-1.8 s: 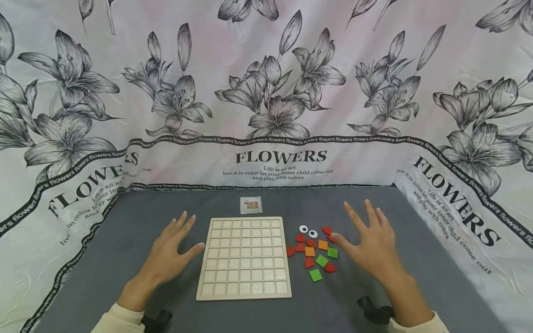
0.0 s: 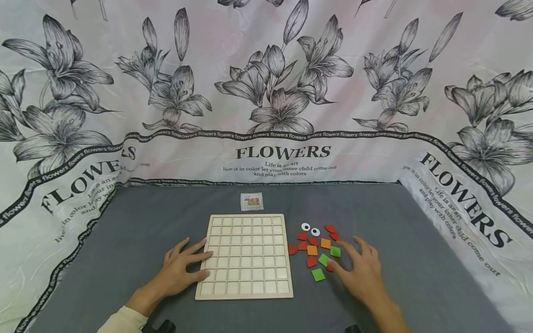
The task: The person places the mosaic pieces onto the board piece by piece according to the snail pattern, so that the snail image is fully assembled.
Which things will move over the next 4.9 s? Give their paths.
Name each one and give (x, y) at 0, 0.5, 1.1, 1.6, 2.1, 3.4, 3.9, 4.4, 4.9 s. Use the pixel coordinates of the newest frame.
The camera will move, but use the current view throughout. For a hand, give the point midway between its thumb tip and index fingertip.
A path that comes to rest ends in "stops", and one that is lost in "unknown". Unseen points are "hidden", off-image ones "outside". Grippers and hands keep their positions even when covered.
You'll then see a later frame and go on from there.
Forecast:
red quarter-circle mosaic piece: (330, 268) (330, 268) (335, 266) (336, 267) (335, 268) (317, 247) (295, 238) (279, 230) (271, 228)
right hand: (335, 250) (333, 265) (338, 265) (338, 268) (334, 266) (316, 248) (293, 238) (277, 230) (270, 227)

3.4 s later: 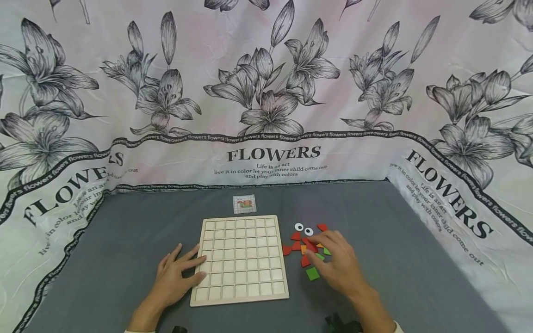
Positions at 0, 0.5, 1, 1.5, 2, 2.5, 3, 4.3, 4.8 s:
red quarter-circle mosaic piece: (311, 246) (289, 238) (273, 231) (265, 229) (263, 234) (262, 238) stops
right hand: (309, 247) (286, 238) (271, 231) (263, 228) (263, 232) (261, 236) stops

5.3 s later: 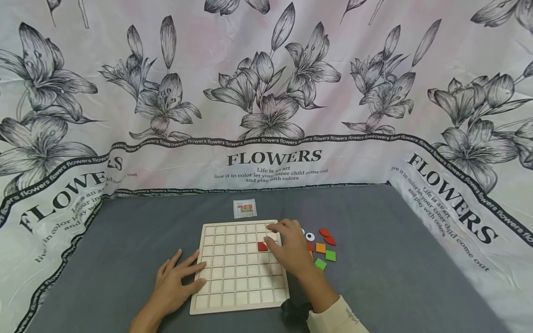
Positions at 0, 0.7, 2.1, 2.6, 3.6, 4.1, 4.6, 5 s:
right hand: (269, 233) (297, 226) (334, 232) (335, 238) stops

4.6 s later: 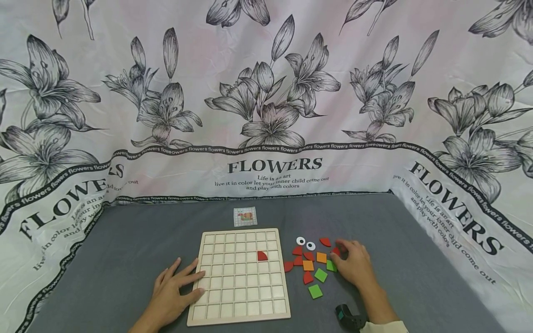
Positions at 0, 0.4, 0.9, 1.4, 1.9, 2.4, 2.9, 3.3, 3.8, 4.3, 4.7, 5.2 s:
red quarter-circle mosaic piece: (336, 251) (338, 251) (335, 252) (329, 246) (310, 244) (287, 245) (271, 253) (264, 262) (262, 266) stops
right hand: (337, 248) (339, 250) (338, 247) (332, 240) (313, 237) (293, 240) (276, 247) (270, 254) (268, 259) (268, 258) (268, 261) (268, 263)

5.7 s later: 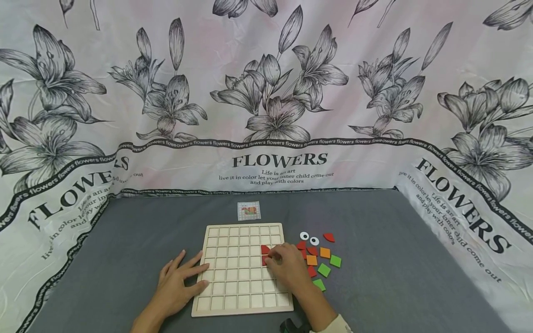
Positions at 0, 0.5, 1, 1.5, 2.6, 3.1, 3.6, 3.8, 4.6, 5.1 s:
orange square mosaic piece: (325, 253) (325, 253) (325, 253) (325, 253) (324, 252) (326, 244) (322, 234) (318, 232) (280, 230) (260, 233)
right hand: (271, 257) (280, 245) (308, 235) (325, 239) (327, 251) (327, 244) (324, 235) (320, 233) (283, 230) (263, 233)

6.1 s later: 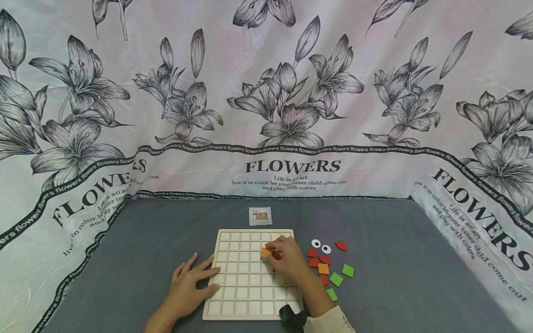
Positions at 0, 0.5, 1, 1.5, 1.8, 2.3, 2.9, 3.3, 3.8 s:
right hand: (268, 250) (268, 252) (269, 250) (280, 240) (294, 238) (319, 245) (328, 257) (327, 264) (325, 266)

